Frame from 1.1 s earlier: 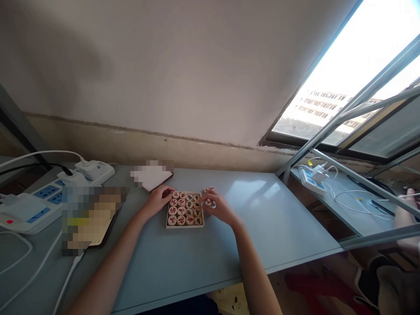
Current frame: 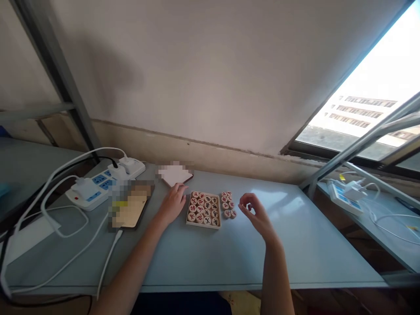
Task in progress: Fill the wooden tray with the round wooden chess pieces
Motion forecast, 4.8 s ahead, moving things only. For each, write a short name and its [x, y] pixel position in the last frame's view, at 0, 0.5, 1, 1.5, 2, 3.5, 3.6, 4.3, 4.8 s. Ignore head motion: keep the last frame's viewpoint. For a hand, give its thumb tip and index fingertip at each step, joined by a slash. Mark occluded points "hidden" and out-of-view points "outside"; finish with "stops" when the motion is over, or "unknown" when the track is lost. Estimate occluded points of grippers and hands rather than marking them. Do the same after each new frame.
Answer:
left hand: [186, 195]/[190, 189] [135, 239]/[103, 220] [140, 240]/[119, 219] [119, 236]/[115, 232] [111, 239]/[105, 236] [112, 238]/[111, 227] [111, 239]/[112, 227] [107, 242]/[115, 228] [104, 246]/[117, 231]

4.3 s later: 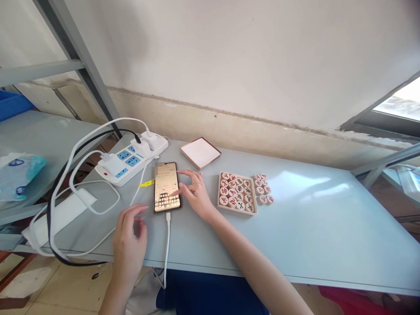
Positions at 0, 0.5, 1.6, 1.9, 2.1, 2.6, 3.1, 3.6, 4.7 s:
left hand: [141, 221]/[147, 208] [138, 225]/[149, 210] [136, 228]/[150, 215] stops
right hand: [179, 185]/[168, 193] [165, 199]/[158, 197] [165, 198]/[159, 198] [165, 196]/[160, 189] [163, 199]/[159, 191] [169, 192]/[162, 195] [165, 200]/[160, 206] [166, 197]/[159, 203] [173, 194]/[166, 201]

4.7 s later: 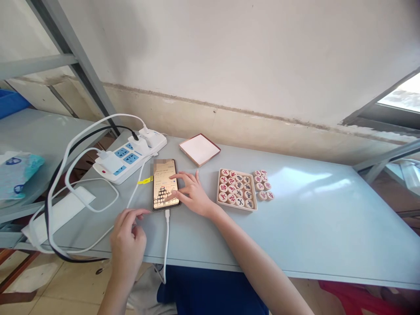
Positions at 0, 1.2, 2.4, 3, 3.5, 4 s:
right hand: [172, 191]/[165, 198] [171, 190]/[165, 198] [167, 196]/[160, 202] [163, 203]/[160, 205] [171, 188]/[164, 192] [172, 187]/[163, 192]

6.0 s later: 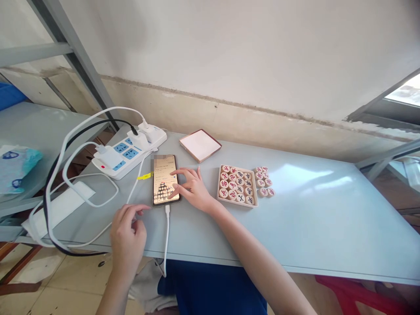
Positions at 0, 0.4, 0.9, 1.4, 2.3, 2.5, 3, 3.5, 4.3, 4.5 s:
right hand: [173, 184]/[166, 193] [179, 176]/[170, 186] [177, 180]/[169, 188] [165, 194]/[160, 194] [160, 196]/[155, 187] [168, 187]/[163, 190] [167, 188]/[160, 197] [166, 190]/[159, 196] [161, 199]/[155, 196] [162, 196]/[156, 189]

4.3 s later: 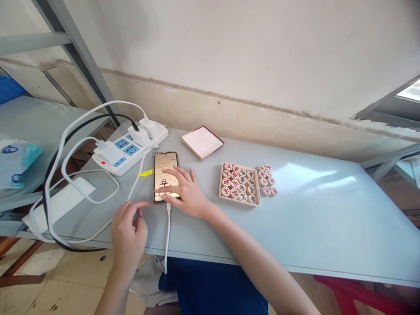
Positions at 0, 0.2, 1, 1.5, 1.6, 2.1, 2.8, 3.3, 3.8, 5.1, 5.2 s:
right hand: [162, 196]/[157, 193] [163, 193]/[158, 187] [175, 178]/[165, 185] [182, 172]/[172, 179] [181, 173]/[172, 180] [181, 174]/[171, 186] [180, 175]/[169, 185] [184, 174]/[175, 191] [178, 177]/[169, 190] [180, 164]/[174, 162] [179, 163]/[173, 161]

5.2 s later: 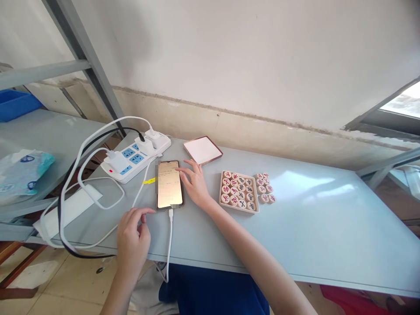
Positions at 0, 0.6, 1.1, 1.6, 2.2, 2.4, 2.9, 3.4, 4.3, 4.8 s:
right hand: [181, 172]/[175, 169] [173, 167]/[169, 180] [177, 169]/[171, 169] [172, 162]/[166, 161] [178, 176]/[169, 179] [178, 176]/[169, 179] [167, 200]/[170, 169] [167, 209]/[168, 171] [180, 184]/[176, 169] [175, 191]/[173, 170]

